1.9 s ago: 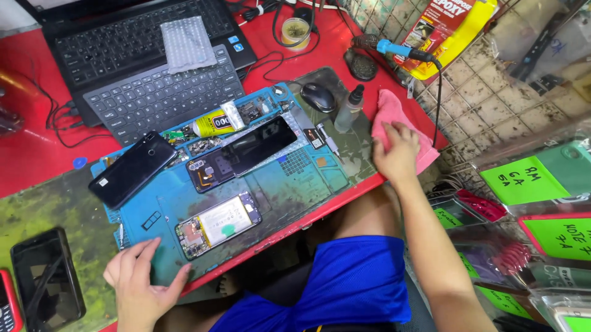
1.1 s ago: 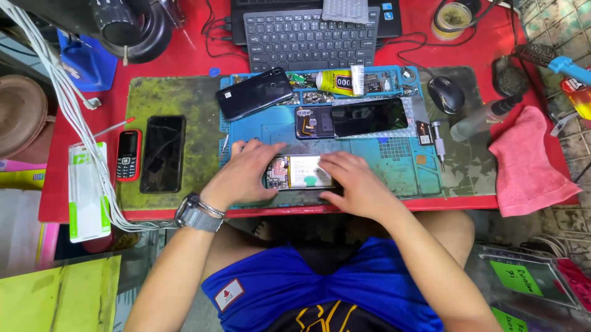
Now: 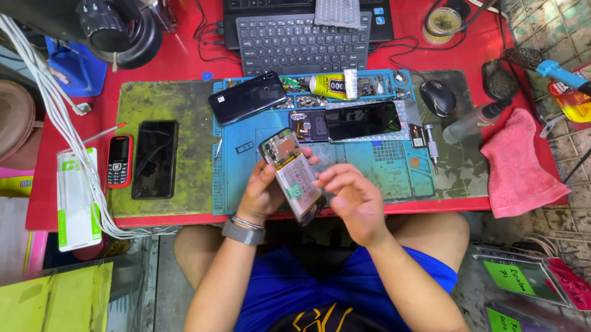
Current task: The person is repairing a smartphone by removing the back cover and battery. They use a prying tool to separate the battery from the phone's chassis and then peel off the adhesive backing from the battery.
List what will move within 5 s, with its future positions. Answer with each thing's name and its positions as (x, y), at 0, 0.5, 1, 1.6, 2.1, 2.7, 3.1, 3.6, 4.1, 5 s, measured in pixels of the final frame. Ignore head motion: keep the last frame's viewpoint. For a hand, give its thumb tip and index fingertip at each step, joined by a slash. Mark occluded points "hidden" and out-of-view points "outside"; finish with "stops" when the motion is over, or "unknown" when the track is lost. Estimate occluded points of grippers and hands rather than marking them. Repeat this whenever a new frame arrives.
opened smartphone chassis: (293, 176) (311, 190) (310, 187) (310, 186) (312, 182) (316, 174) (316, 173) (311, 181) (311, 177) (315, 174)
white phone battery: (299, 184) (311, 200) (309, 199) (309, 197) (313, 190) (317, 183) (316, 183) (312, 189) (313, 185) (316, 182)
left hand: (272, 168)/(294, 140) (287, 176)/(320, 183) (293, 168)/(321, 172) (296, 172)/(322, 169) (285, 154)/(311, 163) (283, 160)/(302, 155) (304, 158)/(301, 155) (292, 165)/(289, 154) (298, 163)/(292, 155) (193, 184)/(142, 177)
right hand: (331, 197)/(327, 188) (371, 193)/(352, 201) (367, 185)/(344, 187) (373, 172)/(350, 175) (326, 197)/(327, 182) (317, 188)/(315, 181) (317, 187)/(314, 181) (315, 195)/(310, 187) (313, 191)/(310, 186) (317, 187)/(316, 180)

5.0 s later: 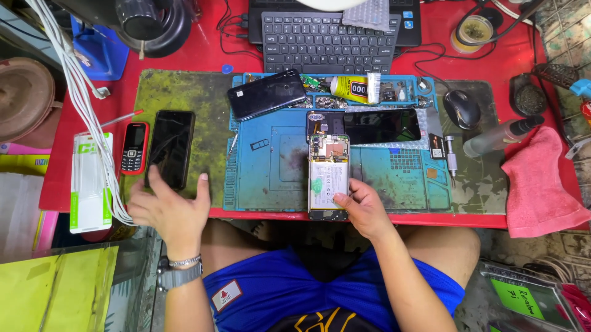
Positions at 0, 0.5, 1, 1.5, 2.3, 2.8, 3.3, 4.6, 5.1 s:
opened smartphone chassis: (329, 178) (319, 185) (327, 186) (326, 184) (318, 185) (318, 176) (314, 176) (319, 170) (316, 180)
white phone battery: (329, 185) (320, 194) (327, 194) (328, 192) (322, 192) (319, 183) (315, 181) (320, 178) (318, 183)
left hand: (204, 179)/(154, 168) (318, 190)/(303, 166) (316, 185)/(319, 165) (314, 182)/(314, 165) (325, 190)/(327, 172) (324, 187)/(327, 163) (315, 185)/(325, 170) (330, 190)/(329, 159) (326, 189)/(327, 176)
right hand: (330, 192)/(329, 184) (323, 201)/(321, 197) (332, 177)/(333, 176) (342, 178)/(353, 168) (318, 202)/(320, 207) (317, 196)/(329, 205) (306, 197)/(323, 206) (316, 198)/(337, 206) (306, 202)/(332, 213)

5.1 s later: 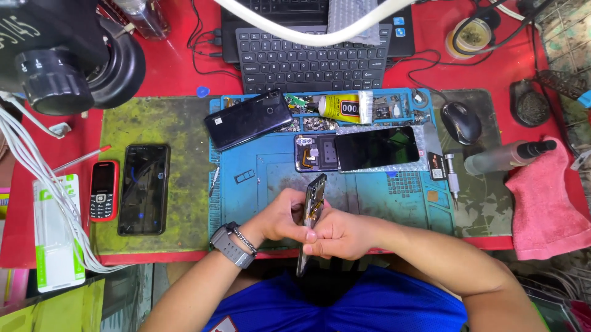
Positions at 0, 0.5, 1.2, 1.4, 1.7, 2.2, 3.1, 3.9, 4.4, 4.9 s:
opened smartphone chassis: (309, 223) (307, 229) (305, 231) (304, 232) (302, 232) (298, 230) (287, 219) (285, 238) (287, 236) (258, 229)
white phone battery: (312, 227) (310, 233) (309, 238) (308, 238) (307, 240) (309, 245) (331, 218) (339, 204) (373, 206) (374, 204)
left hand: (321, 237)/(321, 217) (316, 244)/(320, 223) (313, 246)/(317, 228) (311, 247)/(317, 227) (309, 246)/(318, 227) (295, 244)/(322, 216) (287, 226)/(306, 196) (258, 239)/(313, 200) (272, 216)/(290, 228) (257, 245)/(255, 214)
right hand: (300, 249)/(329, 259) (298, 255)/(328, 264) (301, 260)/(331, 267) (301, 261)/(332, 268) (301, 261)/(331, 268) (299, 263)/(333, 272) (348, 212)/(360, 234) (349, 201)/(343, 189) (374, 215)/(393, 198) (376, 217)/(395, 197)

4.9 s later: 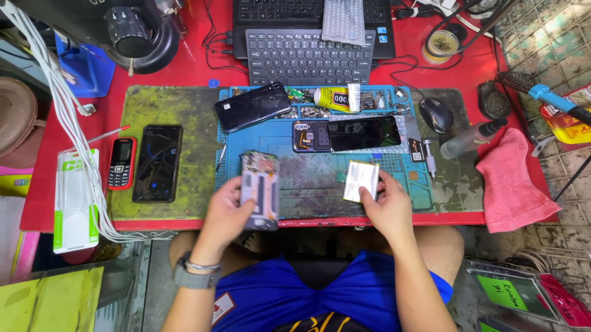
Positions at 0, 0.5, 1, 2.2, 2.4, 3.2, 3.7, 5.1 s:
opened smartphone chassis: (260, 190) (232, 180) (238, 189) (199, 182) (201, 182) (217, 181) stops
white phone battery: (361, 182) (360, 181) (359, 182) (358, 183) (358, 183) (358, 183) (360, 178) (300, 177)
thin metal prying tool: (221, 157) hidden hidden hidden hidden (381, 182) (404, 188) (303, 186)
left hand: (258, 204)/(257, 179) (229, 190)/(222, 170) (229, 200)/(219, 181) (190, 194)/(177, 175) (193, 195)/(178, 178) (310, 202)/(303, 192) (381, 202)/(360, 187) (298, 187)/(298, 187)
right hand: (363, 191)/(379, 175) (362, 190)/(378, 175) (361, 191)/(376, 174) (231, 159)/(223, 160) (224, 162)/(226, 163) (384, 186)/(377, 173) (407, 193)/(400, 180) (314, 187)/(307, 190)

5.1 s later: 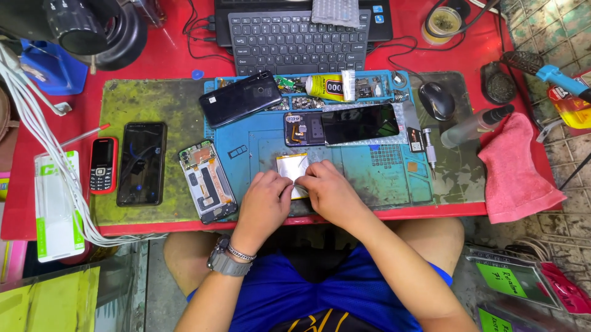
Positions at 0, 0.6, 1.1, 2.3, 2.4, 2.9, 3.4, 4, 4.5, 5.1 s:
thin metal prying tool: (297, 184) (295, 168) (293, 175) (306, 165) (308, 168) (307, 154) (308, 165) (311, 193) (312, 198) (307, 178)
left hand: (292, 186)/(292, 185) (287, 169)/(288, 171) (288, 177)/(285, 179) (300, 166)/(299, 165) (303, 169)/(300, 169) (302, 154)/(300, 155) (302, 165)/(299, 166) (304, 193)/(303, 194) (307, 199)/(304, 200) (291, 204)/(280, 180)
right hand: (308, 185)/(301, 188) (305, 170)/(300, 170) (304, 175)/(301, 176) (311, 167)/(311, 164) (314, 171)/(312, 168) (315, 159)/(311, 155) (318, 170)/(312, 166) (321, 194)/(318, 193) (322, 200)/(318, 197) (315, 179)/(315, 177)

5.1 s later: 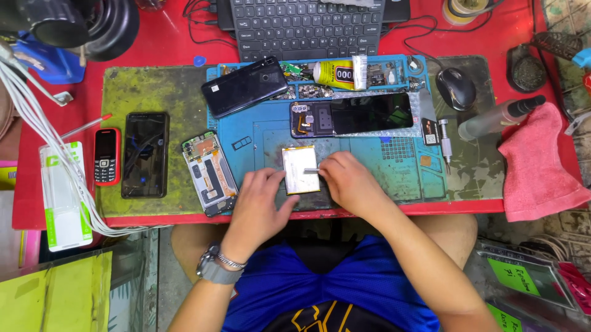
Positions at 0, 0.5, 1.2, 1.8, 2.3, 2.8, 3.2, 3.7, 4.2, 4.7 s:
white phone battery: (301, 170) (315, 167) (305, 158) (300, 161) (294, 161) (304, 158) (305, 155) (298, 161) (306, 164) (310, 163)
thin metal prying tool: (313, 171) (345, 170) (296, 175) (293, 155) (293, 141) (295, 165) (296, 170) (295, 154) (324, 162) (313, 166)
left hand: (295, 199)/(285, 174) (308, 194)/(308, 150) (289, 176)/(288, 176) (281, 158)/(285, 159) (280, 145)/(285, 147) (282, 168)/(287, 169) (283, 172)/(288, 173) (288, 154)/(286, 153) (306, 190)/(281, 160) (318, 186)/(289, 179)
right hand: (321, 172)/(321, 170) (352, 173)/(350, 172) (305, 171)/(302, 172) (305, 156)/(302, 156) (300, 149)/(299, 146) (308, 168)/(306, 166) (309, 172)/(308, 169) (307, 157)/(307, 153) (332, 169)/(334, 166) (323, 168)/(319, 165)

